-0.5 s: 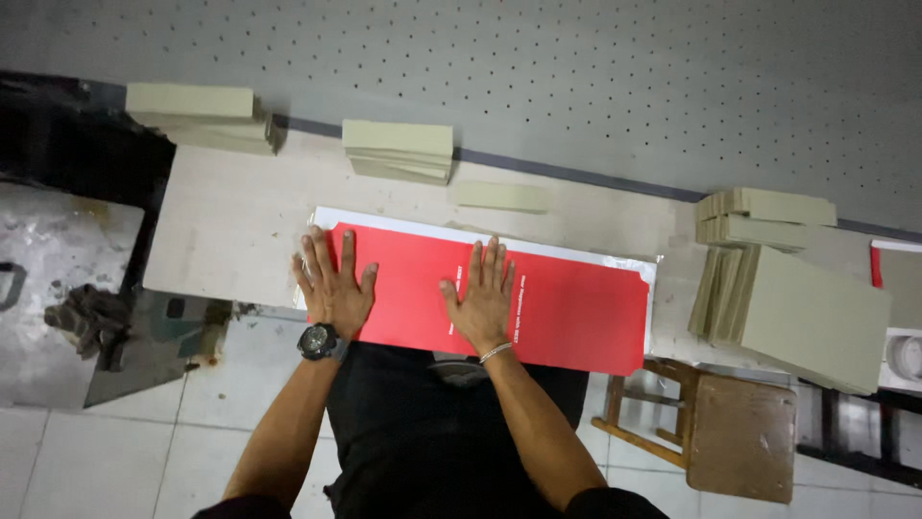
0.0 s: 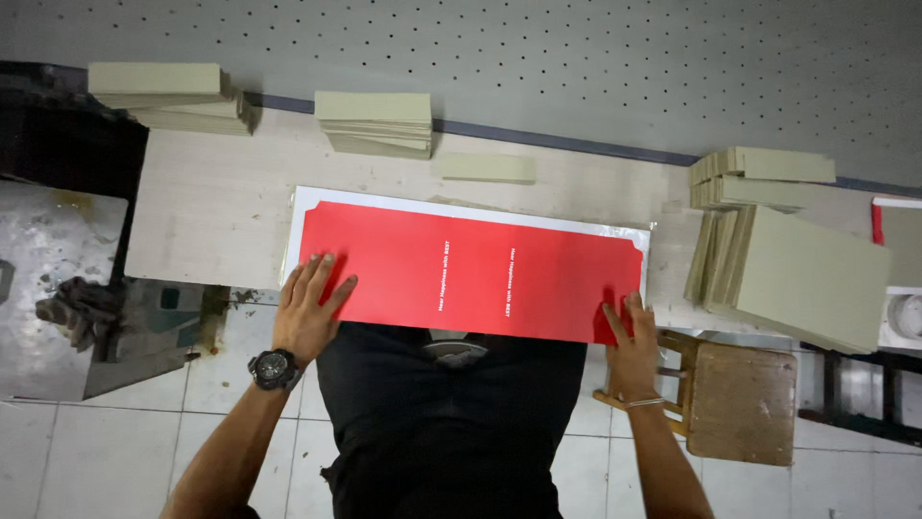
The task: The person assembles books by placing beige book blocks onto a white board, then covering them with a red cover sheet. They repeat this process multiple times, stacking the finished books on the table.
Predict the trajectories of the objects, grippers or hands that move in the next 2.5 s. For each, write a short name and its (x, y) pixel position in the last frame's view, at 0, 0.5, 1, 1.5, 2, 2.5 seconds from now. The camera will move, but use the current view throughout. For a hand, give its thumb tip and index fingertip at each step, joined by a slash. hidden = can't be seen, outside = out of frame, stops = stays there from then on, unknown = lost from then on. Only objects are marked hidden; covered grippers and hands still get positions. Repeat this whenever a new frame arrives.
red cover sheet lined with beige boards: (470, 274) (487, 217) outside stops
narrow beige cardboard strip: (487, 169) (487, 169) (487, 169) (478, 165) (575, 229) (492, 279)
narrow beige cardboard strip: hidden hidden hidden hidden (492, 161) (463, 225)
left hand: (348, 309)/(360, 282) (261, 203)/(264, 187) outside (447, 175)/(450, 158) (487, 181)/(484, 147) (452, 242)/(449, 242)
right hand: (603, 339)/(604, 309) (721, 261)/(741, 243) (740, 13)/(752, 6) (496, 183)/(496, 153) (579, 256)/(582, 249) (502, 295)/(507, 297)

